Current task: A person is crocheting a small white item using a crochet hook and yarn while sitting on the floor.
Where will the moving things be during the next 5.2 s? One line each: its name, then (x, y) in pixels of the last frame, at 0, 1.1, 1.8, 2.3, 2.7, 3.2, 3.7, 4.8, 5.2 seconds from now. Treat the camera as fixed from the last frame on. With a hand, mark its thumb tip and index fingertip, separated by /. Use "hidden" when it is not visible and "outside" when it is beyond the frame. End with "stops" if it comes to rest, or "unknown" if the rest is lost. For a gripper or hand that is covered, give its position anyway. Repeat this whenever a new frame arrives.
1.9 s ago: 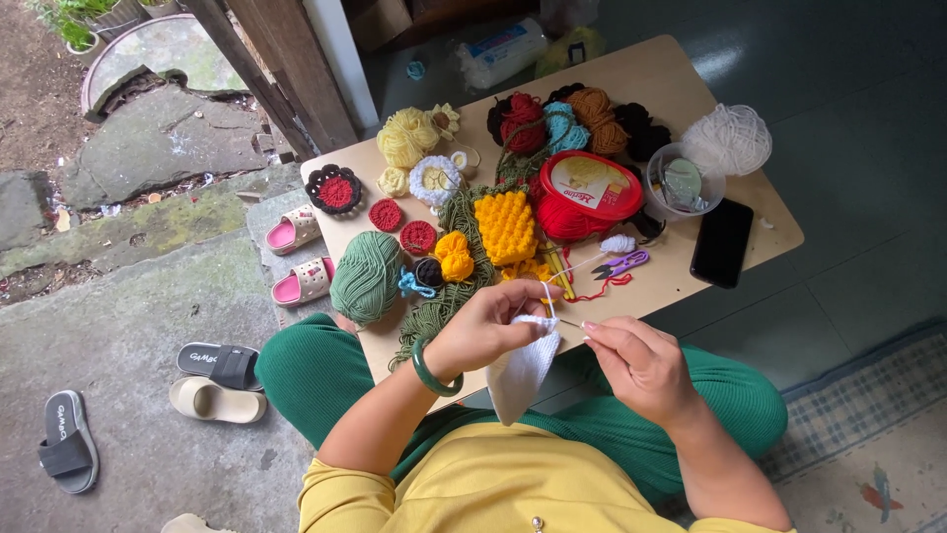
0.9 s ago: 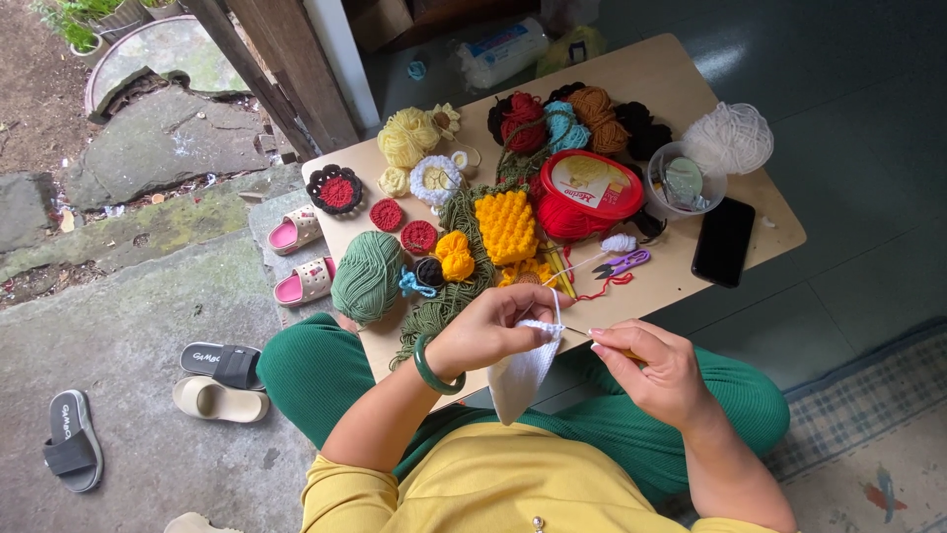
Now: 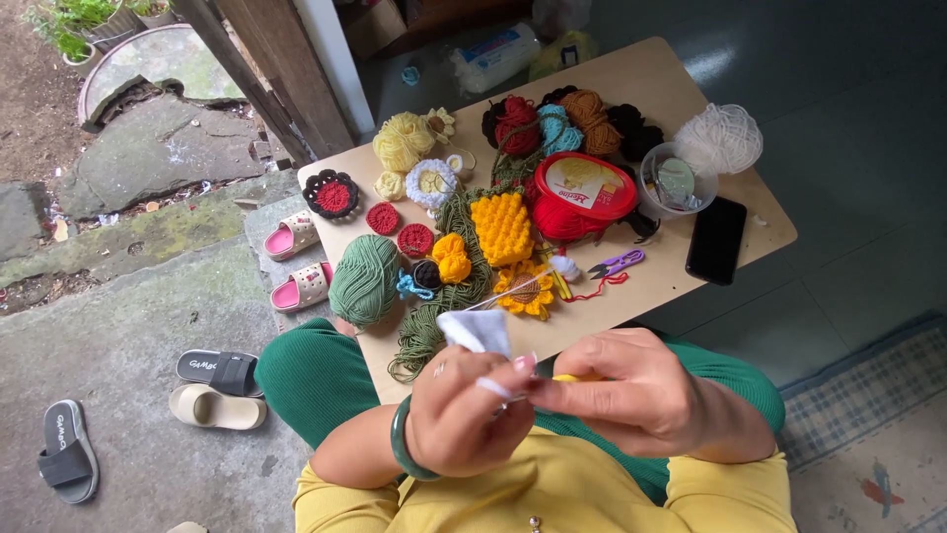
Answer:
white crochet piece: (478, 338) (500, 357) (493, 367) (493, 366) (497, 364) (513, 367) (501, 360) stops
yellow-handled crochet hook: (565, 381) (581, 304) (577, 318) (577, 321) (576, 317) (580, 323) (583, 308) (603, 319) (598, 325)
left hand: (514, 384)/(521, 358) (555, 316)/(567, 255) (544, 323)/(564, 282) (545, 324)/(566, 281) (547, 317)/(563, 273) (562, 305)/(561, 252) (542, 313)/(562, 260) (544, 320)/(564, 265) (535, 314)/(565, 273)
right hand: (575, 407)/(538, 387) (586, 313)/(572, 289) (604, 339)/(565, 310) (602, 348)/(566, 317) (584, 334)/(565, 306) (585, 312)/(577, 297) (602, 329)/(574, 300) (598, 320)/(604, 308) (602, 336)/(593, 323)

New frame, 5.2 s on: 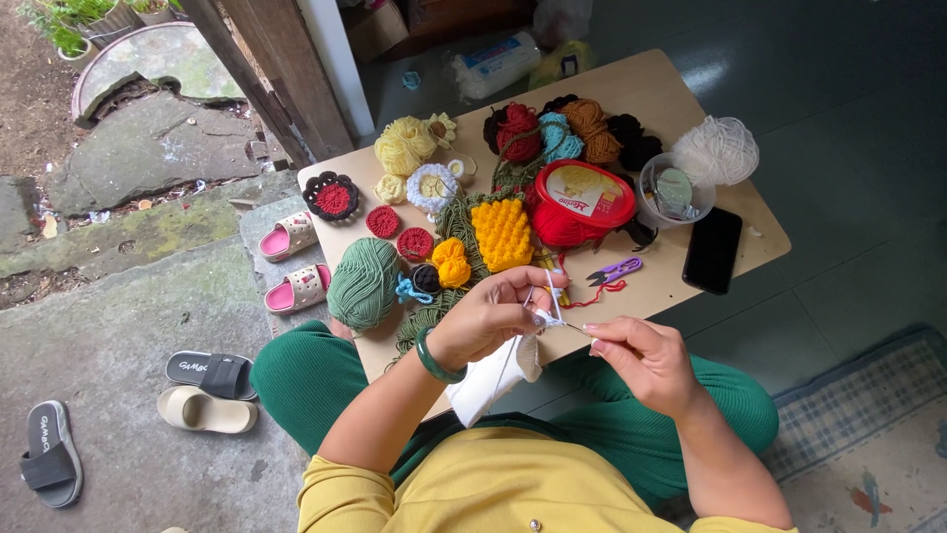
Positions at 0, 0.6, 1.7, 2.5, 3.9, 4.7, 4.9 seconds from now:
left hand: (533, 323)/(563, 282) (542, 328)/(566, 283) (555, 335)/(571, 292) (560, 327)/(568, 279) (556, 325)/(569, 266) (538, 328)/(571, 286) (537, 325)/(569, 286)
right hand: (599, 346)/(591, 333) (609, 343)/(602, 328) (598, 358)/(570, 324) (592, 342)/(578, 315) (590, 331)/(590, 303) (602, 349)/(592, 334) (599, 348)/(588, 332)

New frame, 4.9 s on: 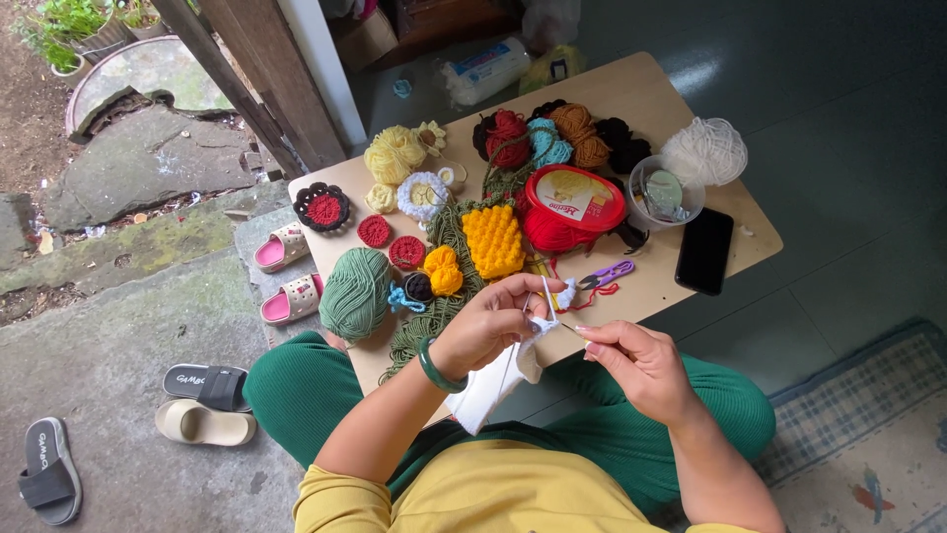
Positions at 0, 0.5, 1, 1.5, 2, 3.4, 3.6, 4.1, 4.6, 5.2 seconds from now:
white crochet piece: (497, 379) (499, 378) (506, 383) (501, 387) (505, 387) (501, 388) (503, 398) (502, 387) stops
left hand: (530, 327)/(561, 287) (533, 330)/(562, 292) (560, 354)/(578, 302) (553, 351)/(569, 300) (556, 343)/(565, 293) (549, 329)/(565, 284) (548, 341)/(575, 297) (545, 332)/(565, 284) (536, 341)/(571, 305) (531, 335)/(563, 305)
right hand: (592, 348)/(581, 333) (601, 354)/(589, 339) (597, 358)/(581, 336) (602, 365)/(572, 337) (591, 359)/(569, 327) (587, 348)/(570, 316) (584, 337)/(570, 310) (591, 336)/(595, 318) (602, 359)/(588, 347) (601, 351)/(593, 337)

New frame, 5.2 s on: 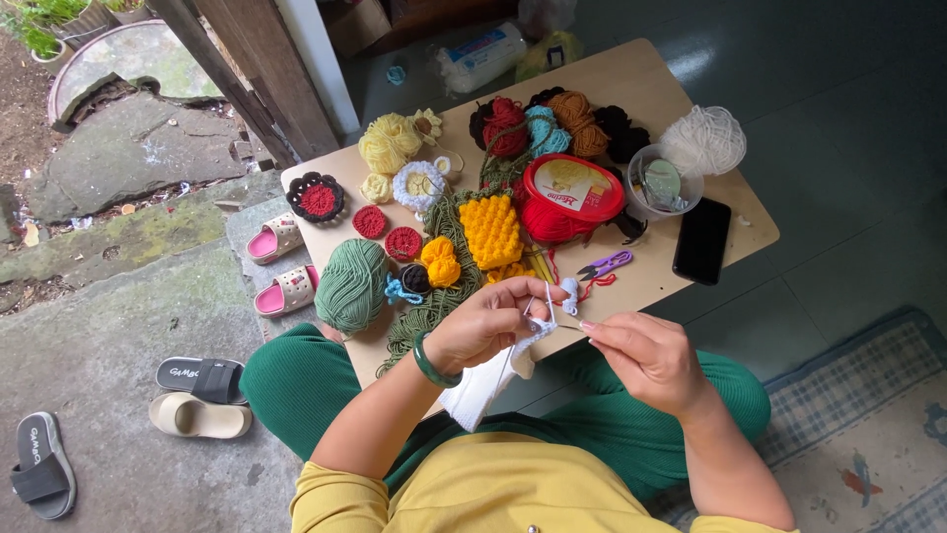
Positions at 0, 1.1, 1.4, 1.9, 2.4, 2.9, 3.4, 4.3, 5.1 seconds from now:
white crochet piece: (491, 379) (492, 388) (498, 391) (503, 395) (493, 386) (500, 402) (494, 397) (490, 389) (493, 387)
yellow-handled crochet hook: (592, 333) (573, 328) (571, 326) (577, 337) (584, 319) (581, 335) (598, 331) (579, 337) (571, 325)
left hand: (528, 326)/(559, 295) (553, 333)/(560, 287) (553, 326)/(557, 282) (560, 322)/(556, 279) (546, 322)/(559, 279) (554, 335)/(577, 304) (554, 331)/(563, 281) (558, 338)/(569, 298) (544, 324)/(556, 292)
right hand: (598, 342)/(590, 327) (592, 351)/(563, 319) (579, 340)/(563, 314) (583, 328)/(575, 309) (598, 338)/(567, 312) (583, 337)/(571, 316) (590, 335)/(590, 321) (585, 350)/(569, 324) (588, 344)/(562, 317)

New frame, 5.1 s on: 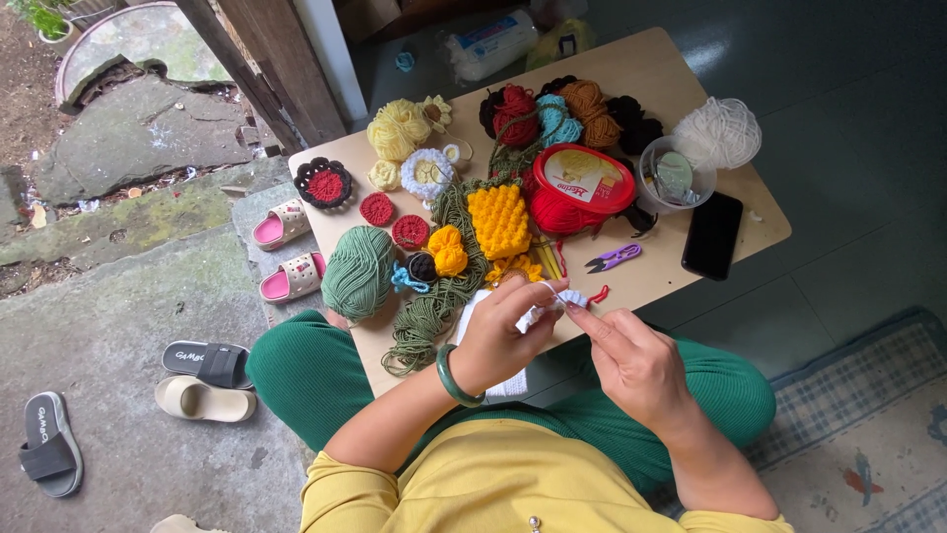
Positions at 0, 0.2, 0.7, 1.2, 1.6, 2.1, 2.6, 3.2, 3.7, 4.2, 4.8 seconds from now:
white crochet piece: (500, 376) (506, 372) (506, 372) (490, 378) (490, 373) (482, 380) stops
yellow-handled crochet hook: (580, 315) (579, 317) (579, 330) (589, 309) (585, 327) (594, 324) (591, 336) stops
left hand: (553, 314)/(566, 281) (553, 313)/(565, 280) (560, 311)/(558, 275) (553, 314)/(564, 271) (553, 328)/(577, 291) (555, 321)/(566, 274) (546, 329)/(572, 299) (551, 324)/(572, 290) (550, 328)/(573, 300) (547, 330)/(576, 303) (567, 331)/(587, 299)
right hand: (597, 336)/(571, 307) (586, 330)/(572, 302) (587, 322)/(582, 308) (597, 330)/(575, 305) (589, 333)/(573, 309) (584, 325)/(591, 309) (593, 348)/(591, 333) (593, 341)/(591, 324) (599, 350)/(592, 336) (598, 348)/(597, 334) (597, 342)/(584, 318)

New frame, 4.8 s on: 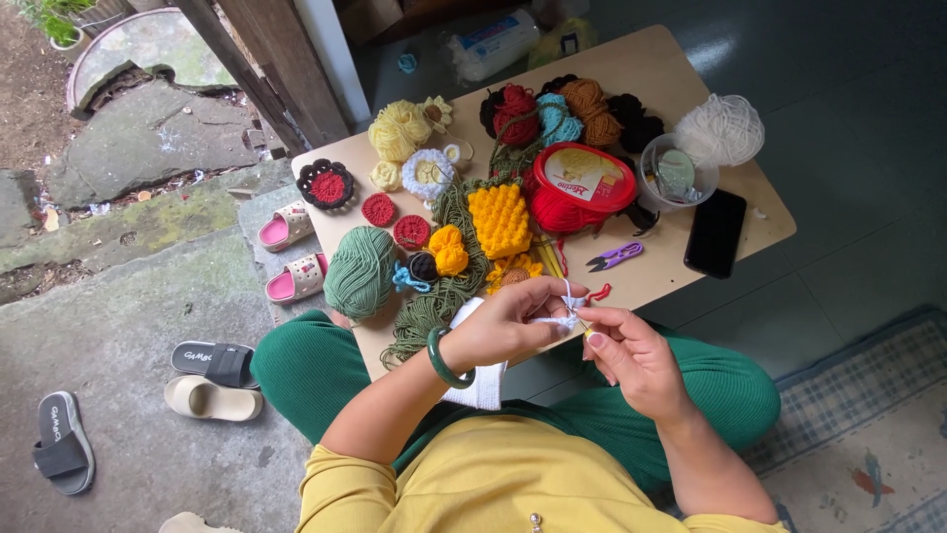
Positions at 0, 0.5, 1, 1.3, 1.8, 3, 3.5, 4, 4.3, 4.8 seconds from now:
left hand: (566, 330)/(586, 297) (557, 334)/(582, 295) (557, 338)/(584, 298) (556, 339)/(583, 299) (557, 340)/(586, 302) (566, 333)/(589, 290) (564, 340)/(590, 296) (563, 343)/(589, 298) stops
right hand: (596, 340)/(583, 317) (598, 347)/(591, 328) (596, 343)/(593, 325) (598, 340)/(596, 326) (604, 341)/(595, 328) (596, 345)/(584, 318) (596, 352)/(582, 326) (597, 351)/(582, 323) (599, 351)/(581, 323) (603, 363)/(580, 335)

